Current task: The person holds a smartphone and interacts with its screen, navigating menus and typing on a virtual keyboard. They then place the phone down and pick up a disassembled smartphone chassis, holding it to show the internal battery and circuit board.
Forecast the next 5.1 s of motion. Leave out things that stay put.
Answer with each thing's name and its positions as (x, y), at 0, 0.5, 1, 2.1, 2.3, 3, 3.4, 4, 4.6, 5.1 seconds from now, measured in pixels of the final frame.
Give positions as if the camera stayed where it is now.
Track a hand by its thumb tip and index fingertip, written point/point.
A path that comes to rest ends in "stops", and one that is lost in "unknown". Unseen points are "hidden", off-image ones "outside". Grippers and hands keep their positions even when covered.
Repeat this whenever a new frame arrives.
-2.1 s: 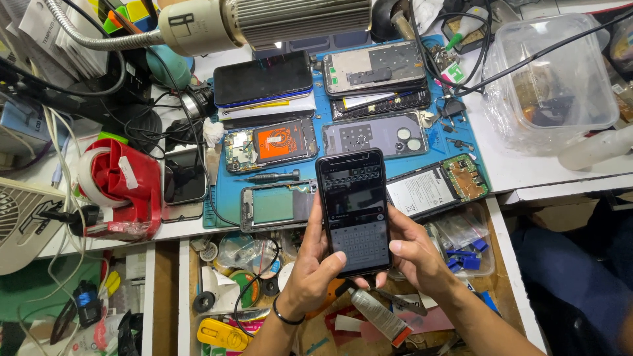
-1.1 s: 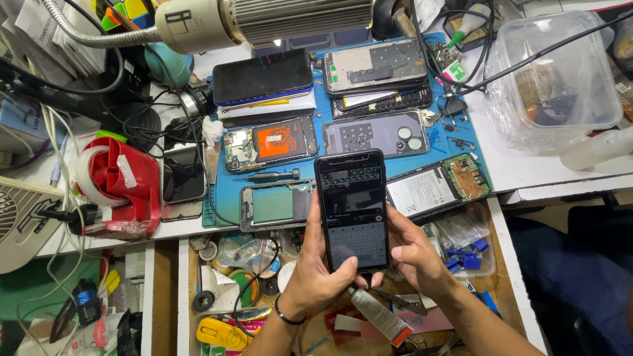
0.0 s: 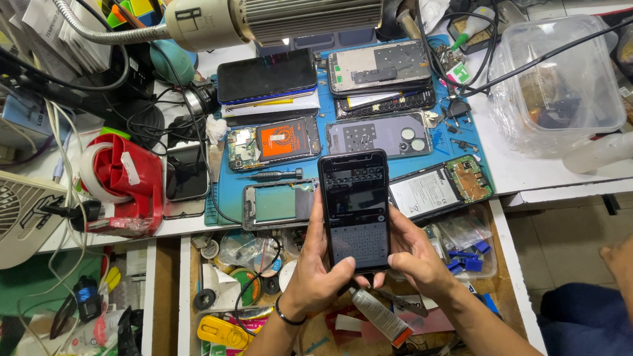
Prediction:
left hand: (352, 257)/(319, 187) (346, 253)/(324, 191) (345, 258)/(322, 190) (347, 262)/(324, 192) (357, 265)/(333, 194) (360, 263)/(324, 189) (352, 261)/(321, 190) (351, 262)/(321, 191) (355, 266)/(331, 195) (353, 251)/(332, 194)
right hand: (384, 256)/(365, 202) (384, 256)/(366, 204) (382, 256)/(364, 204) (371, 251)/(370, 201) (370, 244)/(374, 207) (375, 247)/(369, 204) (378, 253)/(365, 203) (379, 255)/(365, 204) (378, 247)/(375, 206) (379, 244)/(373, 208)

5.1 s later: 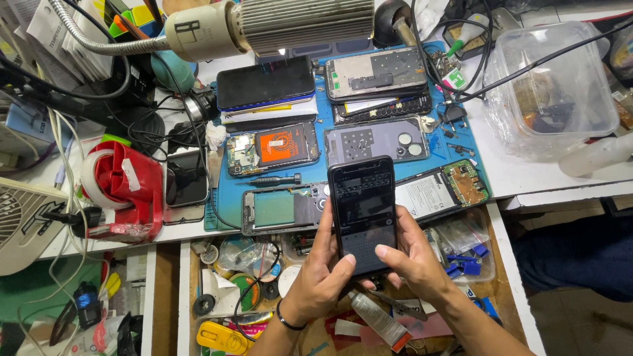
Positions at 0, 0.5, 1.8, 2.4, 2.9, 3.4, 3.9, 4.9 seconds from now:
left hand: (352, 255)/(330, 198) (363, 268)/(322, 194) (349, 266)/(327, 199) (360, 261)/(328, 197) (350, 263)/(323, 196) (361, 260)/(321, 192) (363, 264)/(320, 192) (352, 252)/(320, 196)
right hand: (377, 247)/(371, 212) (373, 248)/(367, 208) (368, 249)/(369, 207) (370, 244)/(372, 215) (393, 248)/(365, 207) (391, 256)/(365, 206) (385, 260)/(368, 204) (378, 258)/(367, 205)

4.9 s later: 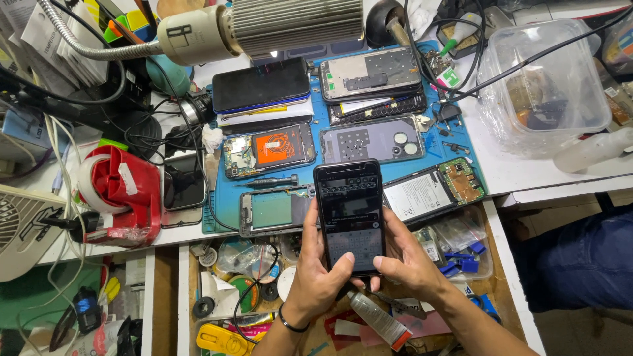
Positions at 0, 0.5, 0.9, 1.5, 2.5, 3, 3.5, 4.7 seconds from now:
black smartphone: (351, 219) (354, 219) (356, 218) (355, 217) (359, 220) (364, 220) (364, 221) (359, 224)
left hand: (349, 253)/(316, 197) (349, 262)/(321, 198) (344, 269)/(321, 196) (348, 263)/(319, 197) (340, 277)/(325, 198) (342, 281)/(331, 199) (342, 277)/(332, 202) (352, 276)/(325, 199)
right hand: (375, 258)/(363, 206) (385, 241)/(361, 208) (390, 244)/(365, 207) (385, 257)/(366, 202) (387, 249)/(365, 211) (400, 221)/(364, 215) (382, 223)/(361, 209) (391, 225)/(361, 204)

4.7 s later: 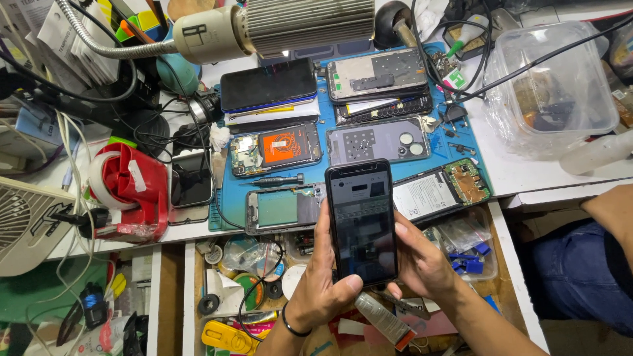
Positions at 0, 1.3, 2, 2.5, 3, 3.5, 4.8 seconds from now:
black smartphone: (363, 223) (344, 239) (348, 235) (362, 218) (214, 329) (108, 315) (138, 281)
left hand: (357, 274)/(330, 198) (296, 226)/(298, 196) (313, 234)/(297, 189) (379, 275)/(322, 192) (286, 288)/(223, 257) (129, 348)/(74, 321) (367, 282)/(370, 274)
right hand: (395, 225)/(365, 203) (386, 233)/(348, 228) (391, 230)/(353, 221) (403, 250)/(367, 214) (407, 245)/(395, 219) (394, 254)/(374, 245) (439, 217)/(417, 217)

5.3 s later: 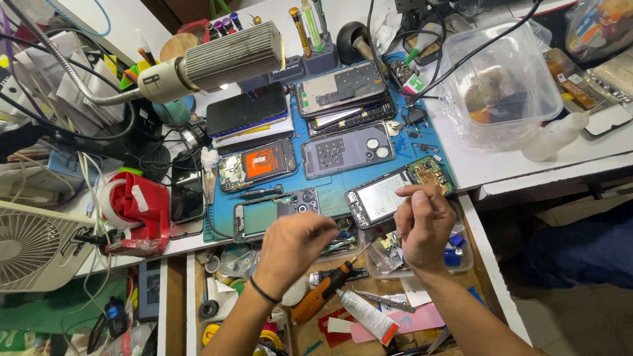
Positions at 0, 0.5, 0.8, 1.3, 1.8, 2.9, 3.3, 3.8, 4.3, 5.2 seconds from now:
phone chassis with white battery and green circuit board: (398, 192) (398, 192) (398, 192) (398, 194) (370, 201) (379, 213) (378, 213) (384, 206) (392, 200) (393, 202)
left hand: (334, 235)/(336, 232) (357, 181)/(352, 174) (377, 229)/(366, 170) (377, 231)/(373, 178) (368, 253)/(335, 205) (370, 276)/(365, 235) (373, 279)/(362, 235) (357, 255)/(359, 223) (355, 247)/(364, 224) (360, 247)/(373, 246)
right hand: (418, 194)/(396, 194) (433, 184)/(415, 182) (433, 187)/(415, 187) (473, 175)/(460, 173) (430, 188)/(377, 177) (392, 198)/(373, 225) (391, 199)/(377, 233) (398, 193)/(355, 183) (422, 181)/(368, 171) (424, 187)/(375, 172)

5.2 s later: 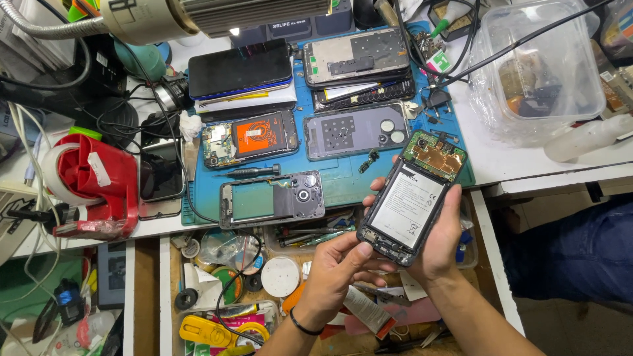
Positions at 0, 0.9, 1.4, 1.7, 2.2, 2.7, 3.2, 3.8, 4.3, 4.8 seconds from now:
phone chassis with white battery and green circuit board: (413, 198) (418, 199) (421, 202) (421, 203) (420, 203) (421, 204) (416, 199) (409, 200) (412, 200) (392, 191)
left hand: (371, 245)/(382, 243) (386, 268)/(384, 236) (389, 265)/(373, 237) (386, 262)/(374, 238) (387, 261)/(373, 234) (385, 264)/(375, 237) (392, 267)/(374, 239) (383, 262)/(389, 242) (381, 266)/(391, 241) (361, 245)/(372, 224)
right hand: (457, 185)/(396, 162) (465, 188)/(401, 161) (464, 218)/(403, 168) (465, 215)/(404, 166) (463, 217)/(403, 169) (465, 215)/(404, 167) (464, 201)/(399, 166) (451, 184)/(389, 165) (448, 179)/(391, 180) (434, 175)/(399, 154)

